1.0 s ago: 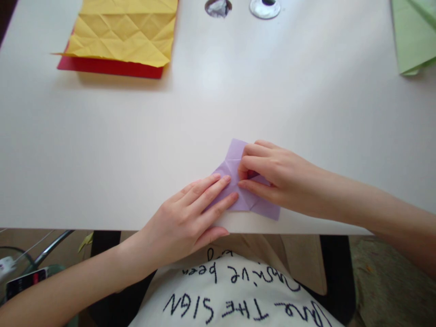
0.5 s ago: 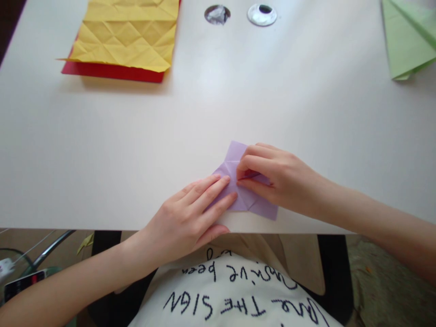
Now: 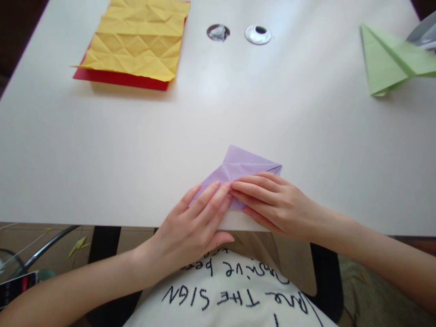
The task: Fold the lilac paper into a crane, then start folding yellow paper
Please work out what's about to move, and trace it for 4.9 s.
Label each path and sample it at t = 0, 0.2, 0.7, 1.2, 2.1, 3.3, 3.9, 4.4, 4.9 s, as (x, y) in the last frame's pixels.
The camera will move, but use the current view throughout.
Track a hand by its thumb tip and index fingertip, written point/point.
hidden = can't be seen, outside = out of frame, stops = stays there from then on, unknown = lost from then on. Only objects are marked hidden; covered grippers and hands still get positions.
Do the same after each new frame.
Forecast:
lilac origami paper: (233, 180) (237, 180) (237, 181) (236, 180) (237, 181) (239, 185) (239, 194) (235, 190) (234, 202)
left hand: (234, 235)/(233, 196) (236, 241)/(239, 209) (200, 225)/(201, 200) (175, 213)/(179, 193) (232, 243)/(234, 189) unknown
right hand: (246, 208)/(234, 199) (243, 213)/(232, 193) (245, 212)/(228, 192) (246, 212)/(226, 192) (243, 228)/(232, 198) (300, 222)/(287, 179) (262, 240)/(252, 202) (240, 247)/(242, 188) (341, 200)/(324, 178)

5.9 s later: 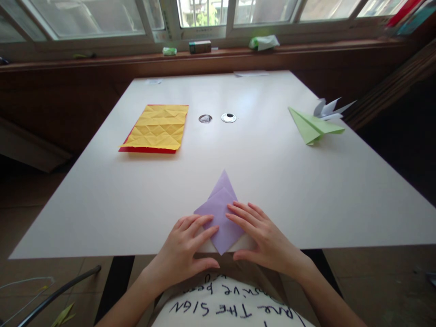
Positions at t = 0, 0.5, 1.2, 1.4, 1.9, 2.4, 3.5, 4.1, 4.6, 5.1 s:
lilac origami paper: (221, 213) (214, 218) (216, 218) (216, 218) (221, 214) (231, 188) (233, 192) (223, 179) stops
left hand: (217, 261)/(218, 228) (209, 240)/(215, 236) (204, 232)/(215, 208) (209, 232)/(218, 205) (208, 221)/(220, 203) (230, 203)/(234, 199) (231, 212)/(231, 208) (220, 191)/(230, 179) (221, 191)/(227, 183) (220, 190)/(229, 183)
right hand: (235, 255)/(226, 217) (227, 259)/(217, 220) (231, 230)/(216, 211) (230, 234)/(217, 215) (236, 221)/(220, 203) (238, 179)/(240, 188) (235, 165)/(230, 158) (233, 188)/(237, 181) (225, 199)/(224, 193) (235, 179)/(235, 185)

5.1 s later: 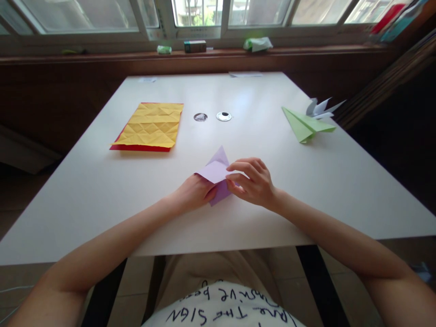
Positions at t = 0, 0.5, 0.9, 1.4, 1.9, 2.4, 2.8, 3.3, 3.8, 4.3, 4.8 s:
lilac origami paper: (217, 175) (216, 175) (218, 175) (219, 176) (221, 181) (221, 181) (223, 182) (223, 182) (223, 179) (220, 176) (220, 175)
left hand: (215, 188)/(224, 181) (216, 188)/(224, 175) (215, 185)/(227, 170) (215, 188)/(226, 169) (221, 202)/(230, 178) (220, 207)/(228, 184) (218, 208)/(227, 182) (219, 208)/(226, 181) (219, 204)/(223, 179) (218, 201)/(222, 182) (221, 202)/(224, 189)
right hand: (230, 175)/(230, 181) (225, 179)/(227, 182) (236, 175)/(233, 176) (246, 176)/(233, 180) (238, 185)/(229, 185) (232, 183)/(224, 183) (236, 186)/(227, 185) (233, 192)/(230, 193) (242, 187)/(233, 189) (236, 185)/(230, 190) (229, 184)/(227, 183)

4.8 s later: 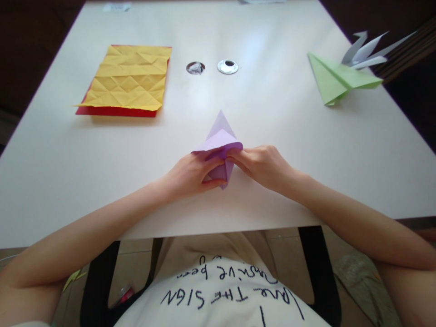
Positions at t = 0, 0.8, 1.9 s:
lilac origami paper: (221, 147) (222, 149) (226, 161)
left hand: (221, 179)/(225, 164) (219, 184)/(224, 168) (219, 201)/(234, 188)
right hand: (232, 159)/(229, 158) (238, 157)/(235, 155) (241, 171)/(242, 176)

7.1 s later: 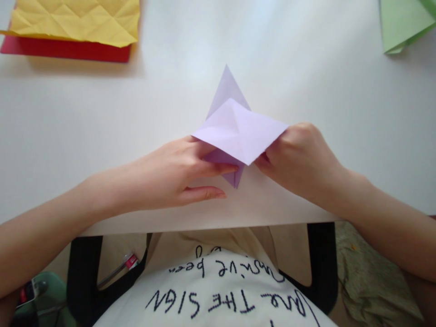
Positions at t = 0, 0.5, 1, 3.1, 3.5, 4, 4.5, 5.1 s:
left hand: (224, 190)/(240, 175) (223, 187)/(238, 175) (223, 187)/(237, 175) (223, 167)/(226, 147) (225, 171)/(241, 162) (226, 181)/(235, 177) (222, 199)/(233, 195) (231, 204)/(240, 183)
right hand: (258, 144)/(252, 149) (259, 145)/(254, 152) (257, 144)/(252, 149) (250, 150)/(248, 152) (247, 149)/(249, 153) (247, 150)/(251, 156) (248, 150)/(250, 156) (271, 174)/(245, 161)

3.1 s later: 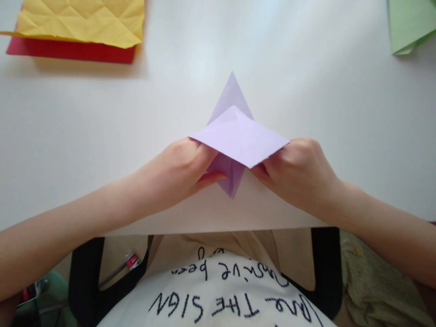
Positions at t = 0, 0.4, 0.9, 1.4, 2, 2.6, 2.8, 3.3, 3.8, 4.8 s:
left hand: (224, 171)/(228, 151) (227, 175)/(243, 167) (228, 186)/(236, 181) (224, 203)/(234, 199) (233, 209)/(241, 187) (233, 211)/(240, 189) (234, 205)/(239, 191) (250, 151)/(246, 140) (245, 148)/(243, 144) (234, 189)/(243, 177)
right hand: (252, 154)/(250, 156) (249, 153)/(251, 156) (249, 154)/(253, 160) (250, 154)/(252, 159) (273, 179)/(247, 166) (278, 168)/(249, 160) (277, 169)/(250, 157) (277, 172)/(247, 157) (277, 173)/(245, 157) (279, 166)/(248, 154)

